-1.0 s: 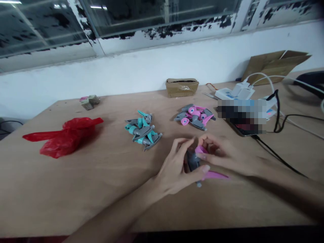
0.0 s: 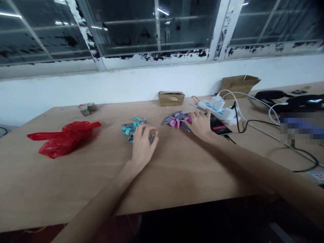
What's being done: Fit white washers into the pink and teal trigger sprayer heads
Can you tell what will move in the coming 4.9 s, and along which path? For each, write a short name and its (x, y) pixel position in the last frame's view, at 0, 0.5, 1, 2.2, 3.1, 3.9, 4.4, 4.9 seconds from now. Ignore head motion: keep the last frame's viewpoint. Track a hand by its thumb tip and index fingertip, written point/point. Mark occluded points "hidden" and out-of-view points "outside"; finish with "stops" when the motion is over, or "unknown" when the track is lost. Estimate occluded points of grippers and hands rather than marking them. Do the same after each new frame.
teal and grey trigger sprayer head: (130, 132) (133, 134) (180, 146) (194, 151) (194, 153) (198, 141) (192, 148) (192, 149)
white washer: hidden hidden hidden (186, 144) hidden (180, 144) (179, 139) (184, 140)
left hand: (156, 134)/(156, 130) (140, 135)/(135, 129) (188, 147)/(183, 141) (180, 148)/(186, 143) (182, 150)/(184, 149) (175, 144)/(177, 144) (176, 143)/(178, 141) (181, 145)/(189, 141)
right hand: (184, 119)/(189, 117) (183, 130)/(184, 122) (186, 148)/(178, 142) (187, 137)/(186, 146) (186, 139)/(187, 149) (193, 128)/(192, 136) (190, 136)/(188, 142) (188, 138)/(187, 144)

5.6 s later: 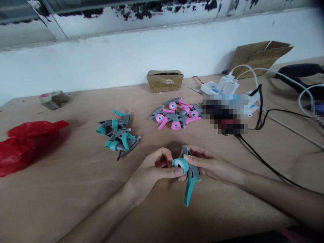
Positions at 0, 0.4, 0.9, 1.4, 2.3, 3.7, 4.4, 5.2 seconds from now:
teal and grey trigger sprayer head: (189, 171) (189, 169) (188, 170) (193, 176) (193, 167) (126, 124) stops
teal and grey trigger sprayer head: (123, 120) (123, 120) (123, 120) (123, 120) (123, 120) (162, 144) (174, 155) (173, 164)
teal and grey trigger sprayer head: (106, 126) (106, 126) (106, 126) (106, 126) (106, 126) (162, 157) (162, 150) (122, 145)
teal and grey trigger sprayer head: (127, 147) (127, 147) (127, 147) (127, 147) (127, 147) (166, 202) (166, 197) (127, 177)
teal and grey trigger sprayer head: (117, 136) (117, 136) (117, 136) (117, 136) (117, 136) (165, 174) (160, 171) (120, 157)
white washer: (179, 164) (179, 163) (176, 163) (180, 171) (181, 160) hidden hidden hidden
left hand: (183, 170)/(172, 164) (178, 168)/(179, 160) (177, 161)/(179, 160) (180, 171)/(180, 166) (189, 176)/(185, 152) (179, 171)/(168, 147) (174, 180)/(167, 151) (138, 180)/(129, 150)
right hand: (185, 158)/(182, 161) (185, 156)/(183, 161) (184, 157)/(184, 161) (185, 161)/(186, 166) (183, 149)/(182, 159) (114, 122)/(116, 119) (153, 141)/(156, 137) (137, 151)/(134, 144)

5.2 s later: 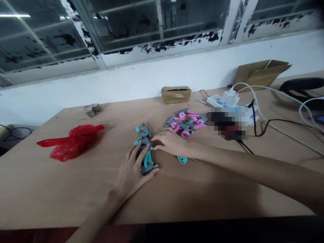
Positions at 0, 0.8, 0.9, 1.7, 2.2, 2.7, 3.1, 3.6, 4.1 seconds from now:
teal and grey trigger sprayer head: (183, 159) (191, 155) (192, 154) (194, 151) (195, 151) (192, 154) (194, 152) (192, 154) (192, 155)
teal and grey trigger sprayer head: (145, 142) (159, 144) (161, 143) (168, 139) stops
teal and grey trigger sprayer head: (148, 165) (155, 166) (157, 165) (161, 156) stops
teal and grey trigger sprayer head: (143, 151) (154, 152) (156, 151) (160, 146) stops
left hand: (155, 169)/(150, 146) (162, 171)/(162, 148) (163, 169)/(164, 147) (186, 159)/(191, 157) (186, 158)/(194, 156) (182, 155)/(189, 157) (184, 159)/(193, 157) (182, 157)/(190, 159) (182, 158)/(189, 158)
right hand: (155, 147)/(153, 142) (191, 168)/(190, 158) (191, 167)/(191, 157) (192, 161)/(192, 154) (192, 158)/(193, 155) (189, 162)/(192, 157) (191, 160)/(193, 156) (189, 162)/(193, 159) (190, 163)/(193, 159)

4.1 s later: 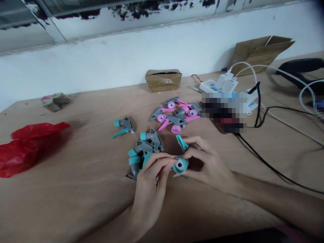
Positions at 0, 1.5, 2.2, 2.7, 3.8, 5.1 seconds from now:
teal and grey trigger sprayer head: (182, 159) (184, 154) (184, 162) (184, 164) (183, 166) (184, 163)
white washer: (180, 165) (162, 154) (182, 166) (183, 170) (180, 172) (184, 167)
left hand: (169, 164)/(178, 164) (161, 160)/(164, 150) (179, 174)/(189, 172) (177, 174)/(185, 171) (174, 175)/(178, 174) (182, 181)/(183, 163)
right hand: (179, 170)/(183, 164) (181, 168)/(182, 156) (180, 177)/(179, 163) (180, 180)/(179, 166) (181, 176)/(180, 167) (182, 175)/(182, 163)

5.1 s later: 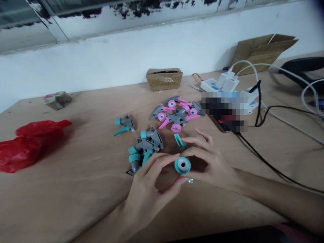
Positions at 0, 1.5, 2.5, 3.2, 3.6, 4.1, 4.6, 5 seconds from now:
teal and grey trigger sprayer head: (183, 160) (111, 134) (114, 130) stops
teal and grey trigger sprayer head: (152, 136) (152, 136) (156, 137) (188, 159) (193, 162) (190, 162) stops
left hand: (180, 177)/(182, 161) (112, 141)/(108, 136) (152, 137)/(150, 132) (178, 172)/(170, 162) (166, 163)/(174, 161) (168, 162)/(177, 159) (168, 157)/(174, 157) (168, 159)/(173, 153)
right hand: (181, 172)/(181, 160) (179, 162)/(182, 147) (177, 169)/(176, 154) (179, 147)/(180, 163) (181, 145)/(184, 169) (180, 145)/(181, 168) (180, 144)/(180, 164) (182, 142)/(182, 165)

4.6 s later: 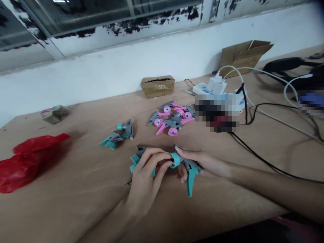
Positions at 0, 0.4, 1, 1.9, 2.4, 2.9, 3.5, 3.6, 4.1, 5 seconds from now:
teal and grey trigger sprayer head: (187, 165) (187, 163) (187, 174) (182, 177) (182, 175) (183, 173) (190, 178) (193, 182) (207, 196) (178, 163)
white washer: (174, 160) (175, 160) (174, 172) (175, 171) (175, 168) (175, 167) (185, 181) (187, 183) (198, 197) (179, 166)
left hand: (167, 162)/(172, 162) (167, 164)/(171, 158) (177, 174)/(180, 164) (176, 170)/(175, 165) (175, 176)/(177, 168) (176, 175)/(180, 167) (183, 187)/(185, 182) (187, 193)/(189, 187) (201, 202)/(207, 192) (181, 176)/(179, 173)
right hand: (177, 148)/(178, 168) (178, 146)/(180, 168) (178, 159)/(176, 170) (179, 177)/(170, 159) (178, 175)/(171, 163) (177, 176)/(172, 167) (188, 190)/(176, 182) (192, 195)/(176, 187) (206, 201)/(192, 192) (177, 176)/(170, 158)

